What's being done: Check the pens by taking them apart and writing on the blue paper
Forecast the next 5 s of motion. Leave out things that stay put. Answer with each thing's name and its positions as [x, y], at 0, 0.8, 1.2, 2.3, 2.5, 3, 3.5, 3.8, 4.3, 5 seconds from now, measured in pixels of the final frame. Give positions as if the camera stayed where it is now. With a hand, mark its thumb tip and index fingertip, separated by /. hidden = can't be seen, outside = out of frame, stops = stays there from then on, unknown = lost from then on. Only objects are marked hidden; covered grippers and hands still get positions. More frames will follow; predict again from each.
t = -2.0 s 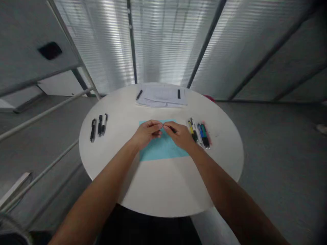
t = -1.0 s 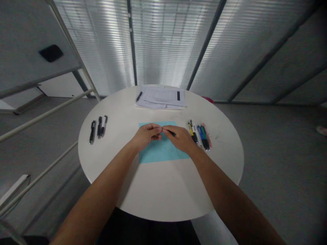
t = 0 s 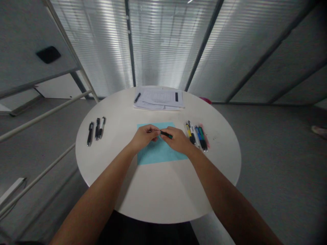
left hand: [162, 132]/[159, 132] [162, 130]/[159, 129] [162, 131]/[159, 131] [151, 133]/[152, 133] [151, 133]/[152, 133] [154, 131]/[153, 129] [158, 128]/[157, 128] [159, 130]/[158, 131] [158, 127]/[157, 129] [159, 131]/[159, 133]
right hand: [162, 136]/[159, 134] [162, 134]/[158, 132] [162, 134]/[158, 132] [163, 132]/[160, 130] [163, 132]/[161, 130] [163, 131]/[159, 127] [163, 131]/[158, 128] [163, 131]/[159, 130] [163, 131]/[158, 130] [161, 134]/[158, 133]

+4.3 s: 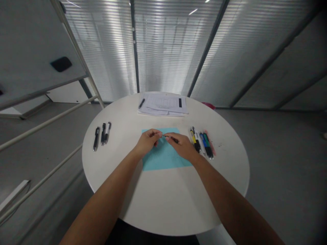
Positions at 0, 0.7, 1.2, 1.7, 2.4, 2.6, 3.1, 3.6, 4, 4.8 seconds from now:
green pen with black grip: [175, 140] [174, 141] [174, 142] [174, 142] [174, 143] [173, 143] [173, 139] [171, 138] [170, 138] [167, 136]
left hand: [163, 134]/[161, 136] [164, 138]/[164, 140] [164, 139]/[164, 140] [164, 138]/[163, 140] [166, 141]/[165, 141] [166, 139]/[165, 139] [164, 136]/[162, 138] [162, 134]/[160, 137] [160, 132]/[157, 137] [156, 129]/[154, 133]
right hand: [168, 138]/[162, 137] [165, 141]/[163, 139] [166, 142]/[164, 141] [167, 142]/[163, 141] [167, 144]/[166, 138] [169, 144]/[169, 140] [168, 139]/[165, 139] [168, 139]/[164, 137] [169, 139]/[168, 136] [169, 139]/[170, 136]

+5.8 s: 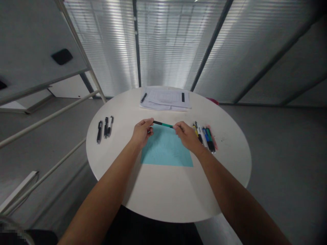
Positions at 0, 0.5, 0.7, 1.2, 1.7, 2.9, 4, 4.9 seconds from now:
green pen with black grip: [166, 125] [166, 125] [166, 125] [176, 122] [184, 124] [190, 125] [184, 128] [183, 126]
left hand: [155, 119]/[151, 123] [154, 119]/[151, 123] [154, 119]/[151, 123] [163, 127]/[162, 127] [164, 133]/[165, 131] [157, 133]/[157, 135] stops
right hand: [175, 126]/[175, 131] [175, 127]/[175, 132] [174, 127]/[176, 127] [194, 113]/[183, 118] [200, 113]/[184, 125] [199, 112]/[184, 123] [176, 131]/[174, 136] [177, 126]/[181, 112]

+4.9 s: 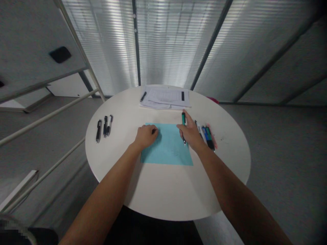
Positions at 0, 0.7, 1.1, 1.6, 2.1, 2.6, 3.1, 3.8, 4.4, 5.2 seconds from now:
green pen with black grip: [184, 125] [183, 125] [189, 125] [191, 126] [193, 126] [193, 126] [194, 125] stops
white pen with black grip: [109, 125] [109, 125] [109, 125] [109, 125] [109, 125] [109, 125] [109, 125] [112, 120] [117, 120] [124, 122]
left hand: [157, 131]/[157, 133] [157, 131]/[157, 132] [157, 131]/[157, 132] [157, 131]/[157, 132] [157, 131]/[157, 132] [157, 131]/[157, 133] [138, 122]/[136, 119] [130, 123]/[123, 121] [130, 123]/[125, 120] [125, 127]/[124, 121]
right hand: [178, 126]/[182, 112] [178, 127]/[180, 112] [188, 128]/[189, 115] [192, 129]/[192, 123] [192, 128]/[192, 123] [193, 128]/[191, 125] [184, 127]/[181, 126] [182, 129]/[178, 128] stops

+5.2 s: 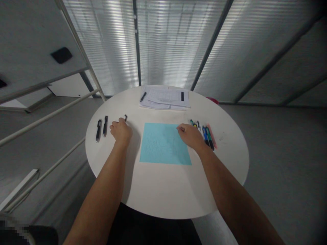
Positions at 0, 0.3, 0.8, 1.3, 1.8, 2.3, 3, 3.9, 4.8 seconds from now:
white pen with black grip: [124, 121] [132, 119] [163, 131] [166, 125] [165, 123] stops
left hand: [124, 126]/[123, 121] [132, 122]/[134, 117] [160, 131]/[162, 132] [154, 122]/[154, 124] [153, 120]/[153, 122] stops
right hand: [180, 129]/[177, 130] [180, 129]/[176, 128] [172, 127]/[173, 135] [177, 122]/[180, 132] [179, 121]/[181, 129] [179, 122]/[180, 129] [179, 123]/[177, 127] [178, 121]/[177, 126] [180, 118]/[181, 128]

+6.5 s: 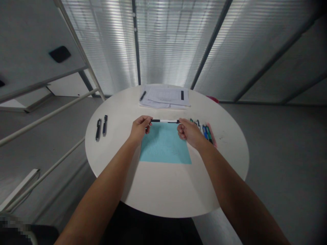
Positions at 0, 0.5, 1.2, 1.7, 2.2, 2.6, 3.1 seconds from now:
right hand: [179, 119]/[181, 125] [179, 120]/[180, 127] [178, 121]/[177, 124] [178, 119]/[176, 121] [178, 119]/[177, 120] [178, 120]/[178, 118] [177, 120]/[174, 123]

